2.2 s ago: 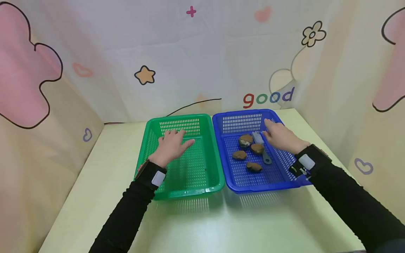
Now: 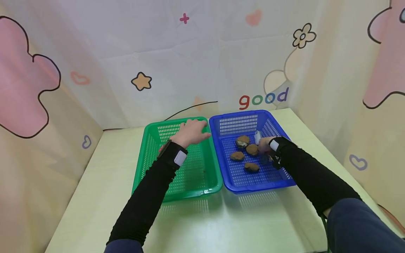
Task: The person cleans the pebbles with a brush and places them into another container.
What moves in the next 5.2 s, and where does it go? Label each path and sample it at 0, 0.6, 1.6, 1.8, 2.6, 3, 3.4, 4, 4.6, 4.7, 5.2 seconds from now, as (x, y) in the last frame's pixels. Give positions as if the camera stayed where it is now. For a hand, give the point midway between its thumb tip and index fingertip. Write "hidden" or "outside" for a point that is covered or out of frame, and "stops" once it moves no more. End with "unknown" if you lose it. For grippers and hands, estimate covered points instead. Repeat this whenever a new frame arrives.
gray-blue scrub brush: (261, 143) (266, 120) (267, 118) (267, 118) (269, 119) (268, 119) (265, 117) (260, 115) (250, 122) stops
dark muddy pebble: (252, 167) (252, 167) hidden hidden hidden hidden (249, 129) (240, 122) (236, 121) stops
left hand: (212, 129) (246, 139) (261, 159) unknown
right hand: (262, 148) (271, 129) (271, 128) (272, 128) (274, 127) (275, 125) (272, 123) (267, 123) (255, 126) stops

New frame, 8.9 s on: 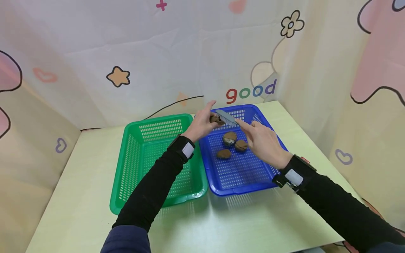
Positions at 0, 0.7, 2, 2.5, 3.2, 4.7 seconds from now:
dark muddy pebble: (216, 120) (217, 122) (215, 127) (215, 128) (213, 126) (205, 124)
left hand: (221, 114) (222, 115) (220, 121) (220, 121) (219, 122) (212, 120)
right hand: (239, 125) (238, 127) (234, 133) (234, 134) (235, 134) (242, 131)

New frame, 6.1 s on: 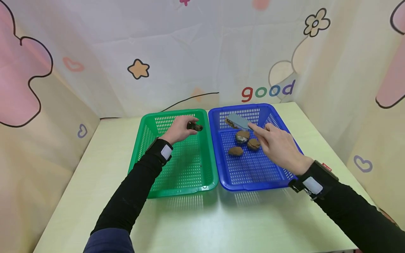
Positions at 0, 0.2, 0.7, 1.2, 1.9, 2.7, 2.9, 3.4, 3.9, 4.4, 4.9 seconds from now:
dark muddy pebble: (194, 126) (194, 128) (194, 132) (195, 138) (195, 145) (195, 151) stops
left hand: (201, 127) (201, 130) (200, 135) (199, 140) (199, 146) (199, 152) (199, 153) (201, 147) (206, 132) (216, 127) (230, 126)

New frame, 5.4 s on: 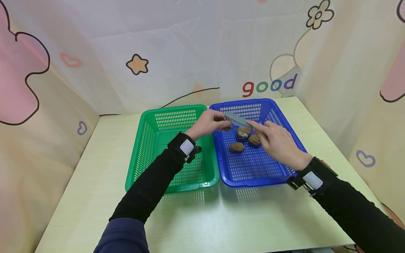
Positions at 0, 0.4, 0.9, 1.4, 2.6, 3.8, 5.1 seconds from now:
gray-blue scrub brush: (244, 123) (246, 124) (257, 119) (259, 117) (262, 116) (265, 118) (269, 117)
brown muddy pebble: (237, 147) (237, 147) (237, 147) (237, 147) (237, 147) hidden (249, 130)
brown clump of mud: (225, 127) (226, 131) (232, 136) (244, 149) (245, 176) stops
left hand: (232, 125) (233, 128) (241, 135) (249, 148) (241, 144) unknown
right hand: (251, 128) (252, 128) (260, 124) (262, 122) (266, 121) (269, 122) (272, 122)

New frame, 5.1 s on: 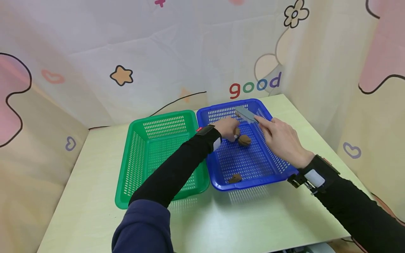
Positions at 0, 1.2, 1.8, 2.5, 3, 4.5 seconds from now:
gray-blue scrub brush: (253, 118) (242, 125) (239, 128) (238, 128) (238, 130) (239, 131)
brown muddy pebble: (237, 132) (225, 123) (221, 124) stops
left hand: (235, 134) (229, 127) (225, 129) stops
right hand: (256, 122) (246, 130) (244, 133) stops

